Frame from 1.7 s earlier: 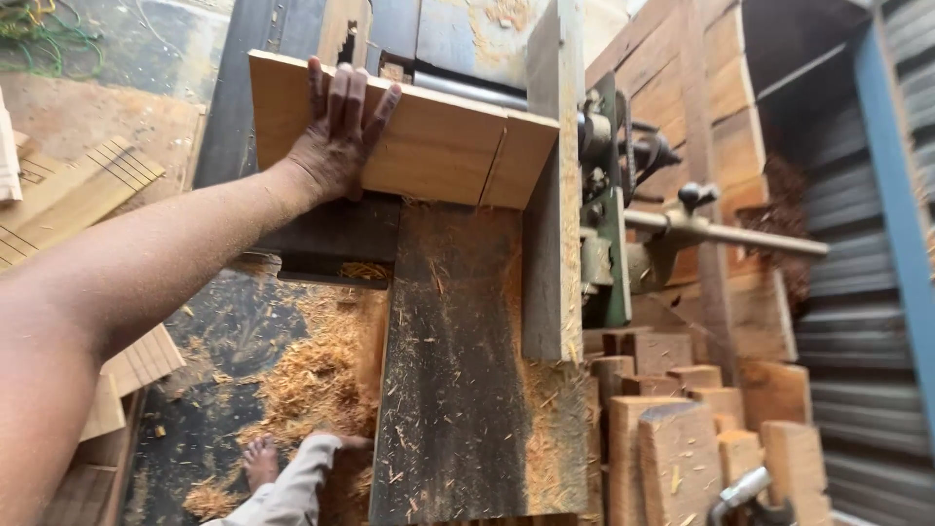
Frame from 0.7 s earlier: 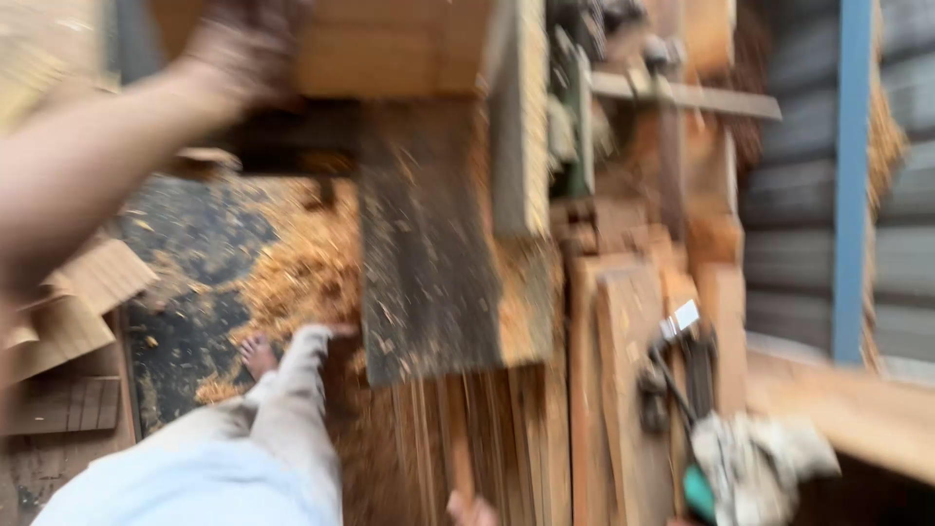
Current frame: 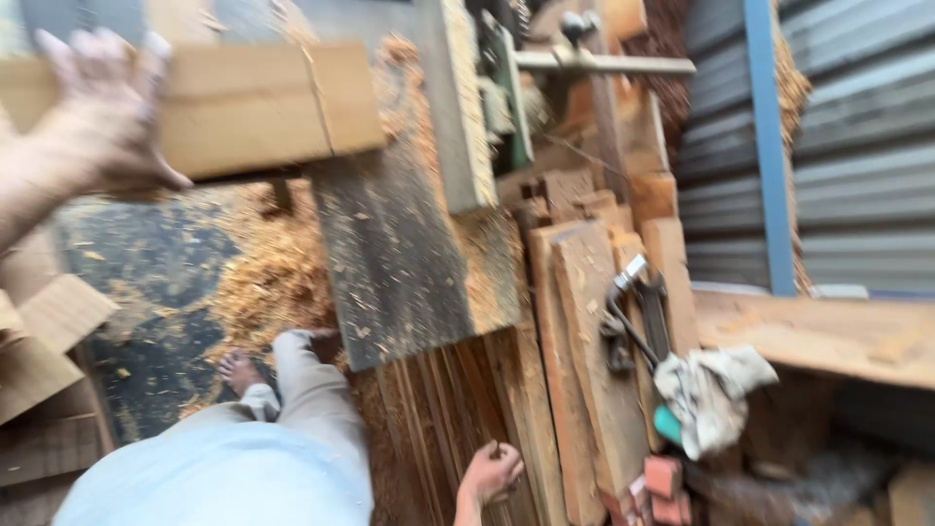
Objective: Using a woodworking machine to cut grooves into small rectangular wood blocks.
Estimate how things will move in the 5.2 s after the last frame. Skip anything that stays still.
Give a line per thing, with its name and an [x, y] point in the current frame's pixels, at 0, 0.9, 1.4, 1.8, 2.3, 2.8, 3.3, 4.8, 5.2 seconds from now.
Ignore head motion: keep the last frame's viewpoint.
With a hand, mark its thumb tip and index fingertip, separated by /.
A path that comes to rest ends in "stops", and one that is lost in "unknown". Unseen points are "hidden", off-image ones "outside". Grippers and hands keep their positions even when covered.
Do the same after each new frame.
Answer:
light wooden board with grooves: [197, 110] [89, 47] outside outside outside outside outside outside outside
left hand: [181, 210]/[204, 118] [57, 131]/outside outside outside outside outside outside outside outside
right hand: [488, 440]/[496, 446] [116, 68]/[151, 15] outside outside outside outside outside outside outside

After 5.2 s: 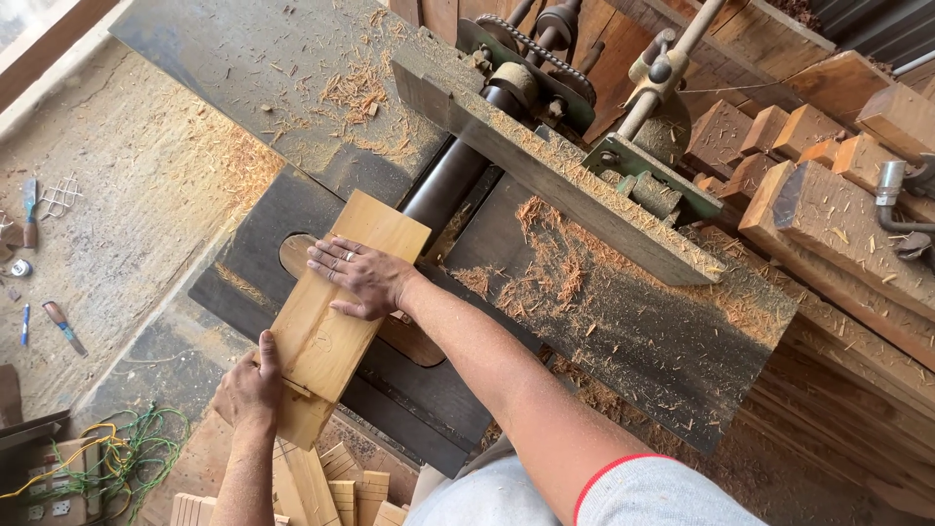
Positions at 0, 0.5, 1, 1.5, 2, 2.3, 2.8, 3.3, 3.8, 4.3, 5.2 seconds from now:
light wooden board with grooves: [339, 311] [337, 311] [333, 308] [320, 299] [374, 395] [381, 371] [373, 366] [364, 345] [358, 333] [352, 323] [336, 310]
left hand: [267, 337]/[266, 362] [266, 335]/[263, 356] [265, 332]/[263, 353] [257, 330]/[266, 360] [317, 391]/[303, 412] [334, 370]/[309, 402] [323, 368]/[304, 411] [288, 345]/[286, 392] [272, 335]/[275, 384] [268, 329]/[269, 376] [248, 313]/[254, 361]
right hand: [332, 305]/[313, 258] [333, 302]/[312, 255] [329, 298]/[306, 252] [313, 279]/[286, 243] [372, 378]/[371, 323] [383, 350]/[378, 300] [373, 345]/[368, 294] [365, 327]/[358, 276] [352, 319]/[348, 266] [345, 310]/[341, 257] [327, 294]/[319, 240]

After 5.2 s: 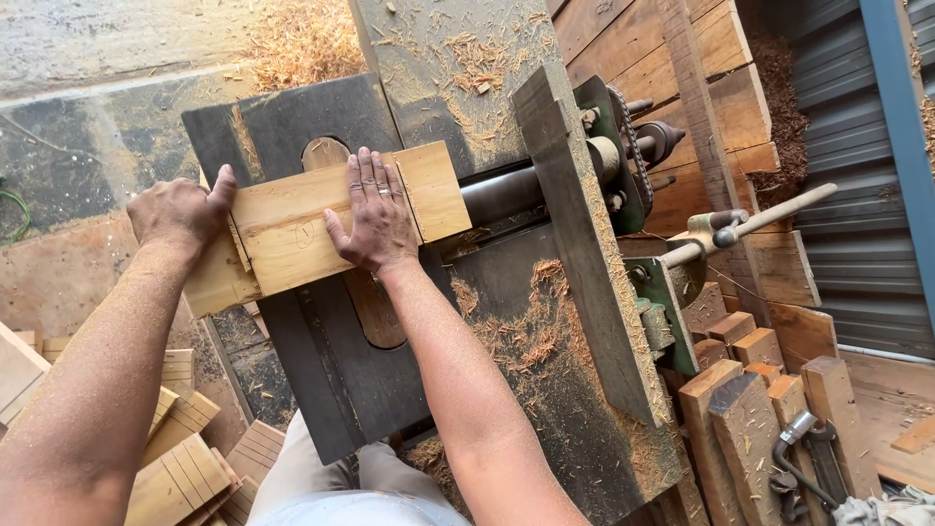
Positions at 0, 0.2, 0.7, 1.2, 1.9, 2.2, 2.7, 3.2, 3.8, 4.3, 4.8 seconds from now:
light wooden board with grooves: [321, 228] [321, 219] [313, 205] [304, 311] [362, 329] [360, 315] [351, 299] [361, 289] [363, 272] [368, 259] [369, 252]
left hand: [228, 172]/[198, 221] [226, 166]/[198, 215] [219, 153]/[188, 204] [222, 296]/[189, 327] [289, 289]/[235, 297] [268, 278]/[221, 289] [256, 283]/[237, 289] [252, 263]/[239, 270] [252, 252]/[259, 255] [255, 248]/[254, 255] [255, 240]/[256, 245]
right hand: [328, 210]/[356, 154] [327, 203]/[355, 146] [320, 191]/[347, 131] [315, 338]/[338, 280] [379, 336]/[390, 277] [359, 326]/[385, 260] [354, 310]/[382, 244] [360, 290]/[384, 233] [366, 278]/[387, 219] [368, 270]/[388, 210] [368, 261]/[386, 200]

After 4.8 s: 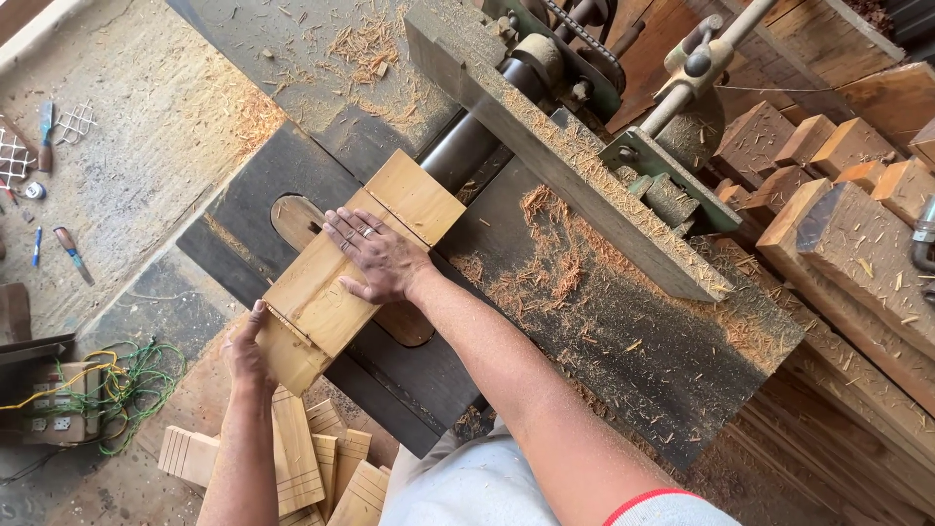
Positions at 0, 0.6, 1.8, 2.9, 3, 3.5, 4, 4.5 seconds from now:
light wooden board with grooves: [351, 270] [339, 255] [301, 246] [385, 366] [379, 359] [366, 328] [362, 316] [359, 308]
left hand: [258, 305]/[271, 307] [247, 290]/[261, 291] [217, 297]/[220, 307] [293, 393]/[273, 396] [288, 388]/[285, 385] [280, 358]/[274, 350] [271, 345]/[269, 339] [270, 341]/[268, 336]
right hand: [341, 279]/[329, 222] [329, 264]/[316, 205] [291, 251]/[268, 198] [406, 371]/[394, 319] [398, 351]/[382, 307] [385, 323]/[370, 279] [376, 315]/[367, 264] [373, 307]/[361, 255]

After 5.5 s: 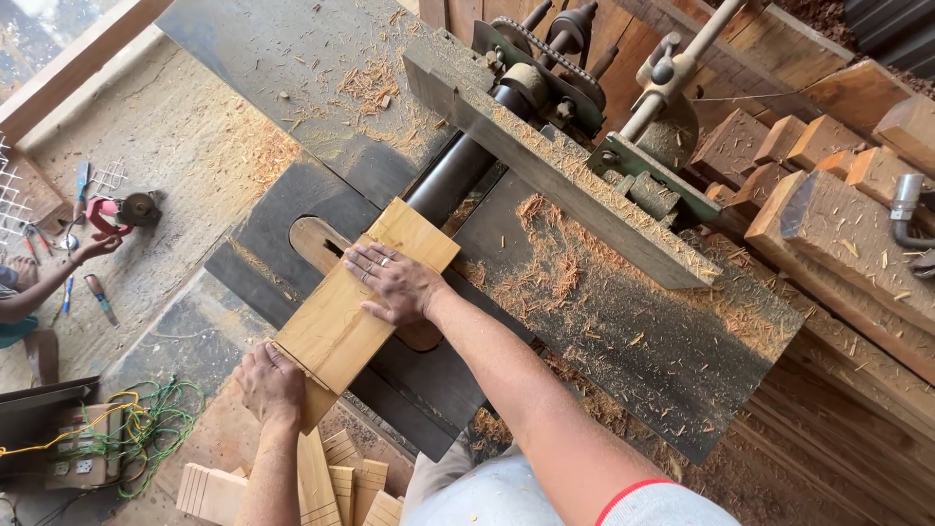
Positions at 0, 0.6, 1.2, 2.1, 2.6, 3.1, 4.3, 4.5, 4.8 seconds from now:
light wooden board with grooves: [352, 311] [340, 295] [335, 289] [317, 289] [413, 370] [394, 332] [378, 305] stops
left hand: [271, 347]/[269, 346] [263, 337]/[260, 341] [254, 332]/[253, 336] [241, 347]/[245, 355] [326, 396]/[326, 399] [311, 356]/[309, 358] [293, 335]/[293, 341] stops
right hand: [362, 303]/[348, 257] [352, 288]/[334, 244] [346, 281]/[326, 239] [321, 279]/[297, 240] [420, 364]/[415, 314] [397, 327]/[396, 276] [376, 300]/[374, 246] [376, 298]/[372, 245] [372, 296]/[368, 241]

